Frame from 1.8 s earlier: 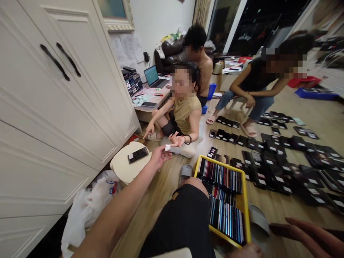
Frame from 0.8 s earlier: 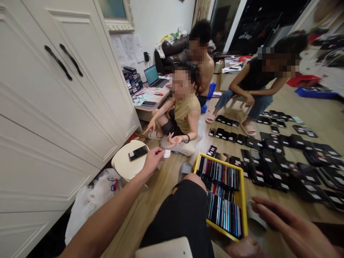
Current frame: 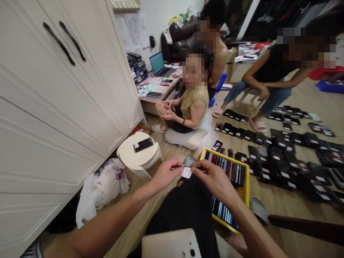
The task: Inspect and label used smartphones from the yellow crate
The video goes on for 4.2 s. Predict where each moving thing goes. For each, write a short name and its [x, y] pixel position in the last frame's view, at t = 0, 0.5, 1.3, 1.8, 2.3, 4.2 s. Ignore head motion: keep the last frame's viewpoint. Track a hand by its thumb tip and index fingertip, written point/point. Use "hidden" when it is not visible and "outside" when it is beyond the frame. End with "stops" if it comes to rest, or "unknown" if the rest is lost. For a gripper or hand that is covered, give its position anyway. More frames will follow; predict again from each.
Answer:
silver smartphone with dark screen: [144, 145] [145, 143] [200, 199] outside outside hidden
white printed label sticker: [187, 173] [190, 171] outside hidden hidden hidden
old white label sticker: [137, 145] [148, 157] [181, 193] outside outside hidden
left hand: [184, 169]/[186, 171] [155, 144]/[152, 139] [198, 185]/[195, 180] outside outside unknown
right hand: [192, 167]/[191, 170] [193, 165]/[194, 169] outside unknown

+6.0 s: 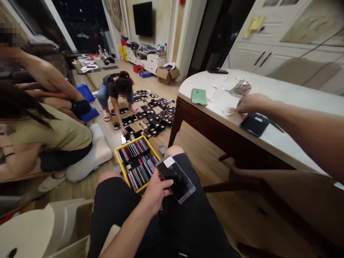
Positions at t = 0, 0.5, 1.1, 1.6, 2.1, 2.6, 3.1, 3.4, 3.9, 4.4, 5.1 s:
silver smartphone with dark screen: [176, 179] [175, 176] [184, 180] [184, 175] [184, 170] [186, 176] stops
old white label sticker: [169, 162] [171, 157] [181, 161] [184, 161] [185, 158] stops
small metal scraper blade: [237, 110] [227, 107] [192, 169] [185, 169] [185, 164] [193, 159] [192, 158] [192, 157] [191, 156] hidden hidden
left hand: [175, 179]/[168, 164] [175, 171]/[170, 162] [185, 175]/[182, 168] [186, 175]/[182, 164] [186, 171]/[184, 164] [187, 174]/[182, 163] [190, 176]/[185, 164] [188, 174]/[185, 167] stops
right hand: [236, 98]/[245, 110] [221, 114]/[222, 117] [194, 171]/[191, 169] [192, 174]/[185, 167] [190, 167]/[183, 161] [195, 163]/[189, 159] [189, 163]/[188, 163] stops

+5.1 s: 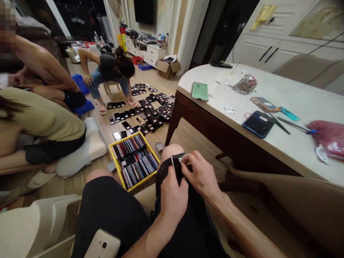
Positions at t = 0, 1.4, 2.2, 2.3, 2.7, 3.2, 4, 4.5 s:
old white label sticker: [182, 159] [187, 159] [194, 159] [195, 159] [229, 108] [232, 108] [235, 108] [229, 110]

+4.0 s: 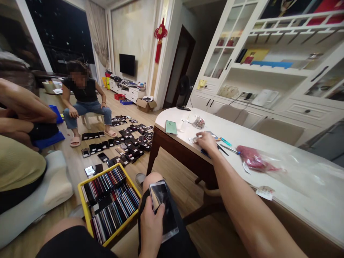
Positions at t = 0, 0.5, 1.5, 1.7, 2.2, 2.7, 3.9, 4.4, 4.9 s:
white printed label sticker: [264, 193] [264, 193] [268, 189] [247, 179] [158, 193] stops
left hand: [161, 202]/[158, 198] [162, 202]/[157, 199] [160, 202]/[156, 198] [156, 204]/[155, 200] [149, 199]/[151, 203] [151, 195]/[152, 200] [155, 195]/[156, 196] stops
right hand: [199, 140]/[196, 136] [213, 133]/[213, 138] [273, 183]/[273, 187] [252, 176]/[253, 179] [163, 188]/[163, 192] stops

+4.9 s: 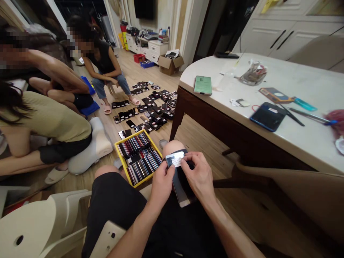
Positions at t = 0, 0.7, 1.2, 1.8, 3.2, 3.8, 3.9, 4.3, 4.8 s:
small metal scraper blade: [243, 102] [243, 102] [243, 102] [243, 102] [259, 91] [187, 155] [186, 155] [187, 159] [188, 157]
left hand: [174, 164]/[176, 164] [176, 165]/[177, 165] [176, 164]/[177, 163] [175, 164]/[175, 162] [171, 157]/[174, 167] [172, 157]/[174, 167] [172, 157]/[175, 167] [172, 158]/[174, 167] [175, 161]/[177, 167]
right hand: [184, 160]/[184, 162] [183, 159]/[184, 161] [184, 157]/[185, 159] [260, 100]/[256, 98] [259, 97]/[255, 90] [187, 153]/[187, 155] [187, 153]/[188, 156] [188, 156]/[189, 159] [189, 155]/[190, 158]

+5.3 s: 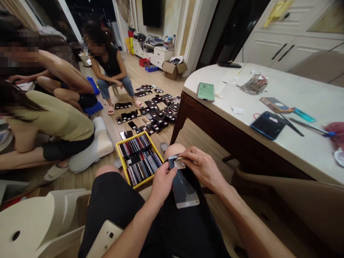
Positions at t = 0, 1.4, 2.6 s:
silver smartphone with dark screen: [184, 181] [183, 181] [162, 163]
white printed label sticker: [180, 164] [180, 164] [152, 151]
small metal scraper blade: [179, 158] [188, 164] hidden
left hand: [178, 167]/[179, 168] [177, 168]/[178, 170] [152, 159]/[156, 161]
right hand: [183, 158]/[177, 157] [188, 162]/[190, 164] [172, 157]/[172, 154]

